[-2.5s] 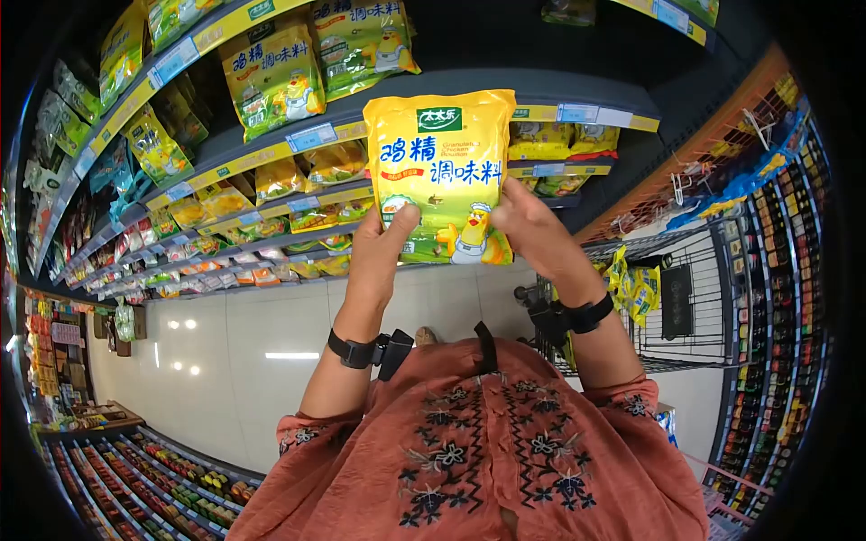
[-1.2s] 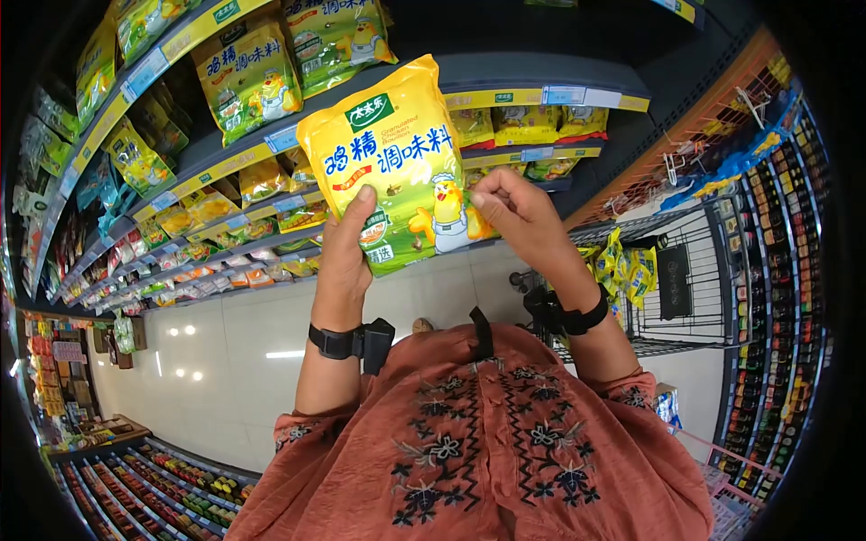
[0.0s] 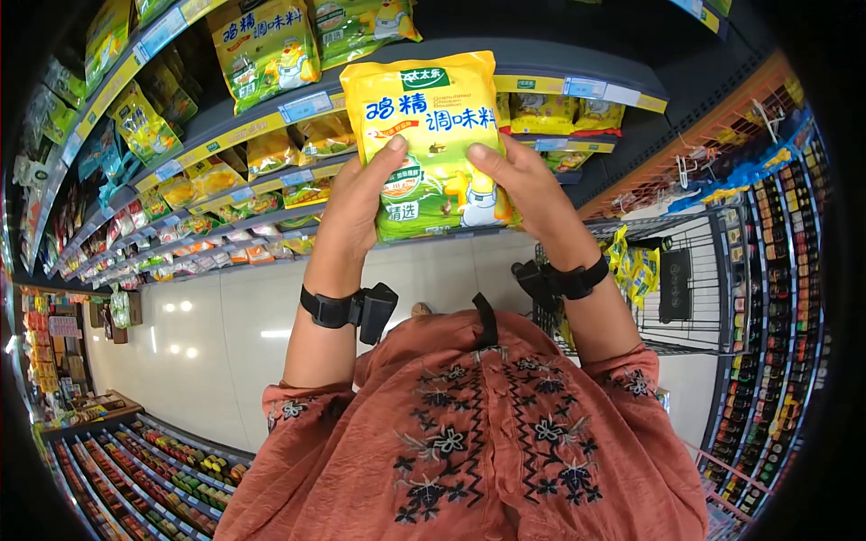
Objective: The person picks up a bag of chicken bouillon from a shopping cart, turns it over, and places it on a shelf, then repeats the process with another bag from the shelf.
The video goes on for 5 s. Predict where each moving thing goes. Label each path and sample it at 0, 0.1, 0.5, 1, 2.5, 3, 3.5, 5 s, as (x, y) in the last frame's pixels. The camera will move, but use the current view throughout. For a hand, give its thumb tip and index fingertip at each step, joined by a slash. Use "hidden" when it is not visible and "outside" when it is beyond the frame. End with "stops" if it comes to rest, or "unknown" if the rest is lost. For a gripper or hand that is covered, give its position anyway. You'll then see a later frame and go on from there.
yellow-green chicken bouillon bag: (430, 146) (431, 146) (449, 133) (453, 129) (444, 102) (425, 59) (394, 8) (352, 16)
left hand: (400, 137)/(419, 133) (400, 135)/(420, 134) (411, 157)/(421, 148) (421, 139)/(427, 145) (420, 145)/(422, 126) (379, 140)/(375, 120) (315, 176)/(327, 165) (332, 103)/(325, 75)
right hand: (475, 147)/(456, 138) (477, 145)/(458, 137) (495, 124)/(471, 127) (495, 104)/(467, 120) (497, 112)/(475, 107) (476, 79)/(466, 69) (437, 5)/(434, 0) (388, 41)/(405, 23)

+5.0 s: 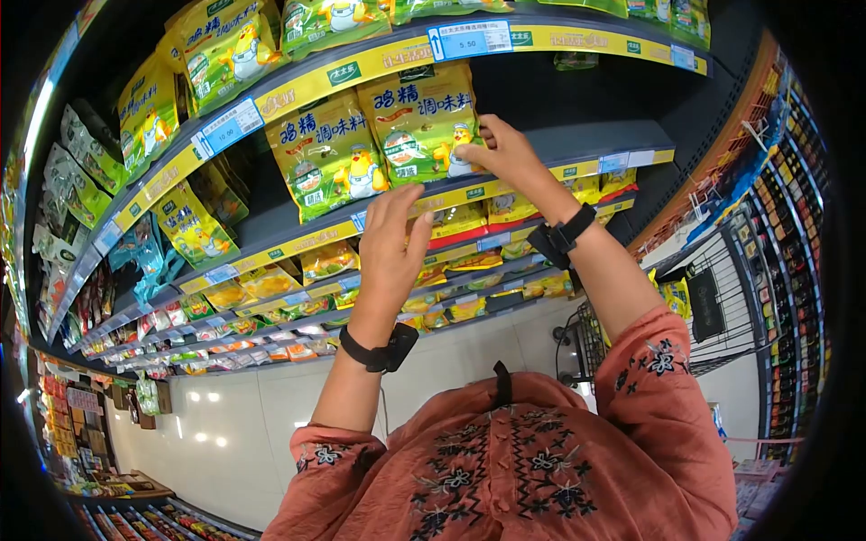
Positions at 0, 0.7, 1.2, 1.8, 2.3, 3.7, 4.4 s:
left hand: (430, 218)/(418, 189) (345, 207)/(307, 183) (337, 205)/(302, 185) (437, 211)/(415, 171) (437, 228)/(417, 190) (483, 202)/(471, 167) (659, 347)/(646, 325)
right hand: (459, 149)/(466, 127) (460, 160)/(466, 127) (457, 156)/(480, 123) (456, 156)/(473, 128) (465, 147)/(473, 135) (632, 279)/(622, 272) (688, 345)/(682, 343)

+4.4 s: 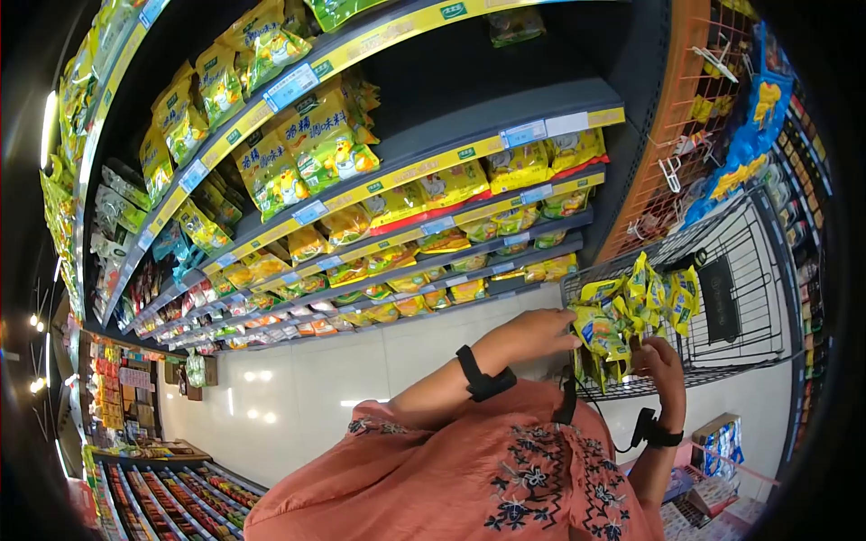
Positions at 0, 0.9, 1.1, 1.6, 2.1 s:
left hand: (578, 344)/(575, 317) (587, 323)/(582, 312) (595, 316)/(590, 309) (646, 329)/(638, 326) (678, 308)/(673, 305)
right hand: (648, 348)/(643, 344) (757, 377)/(750, 373) (747, 396)/(740, 392) (675, 496)/(668, 491) (657, 500)/(650, 496)

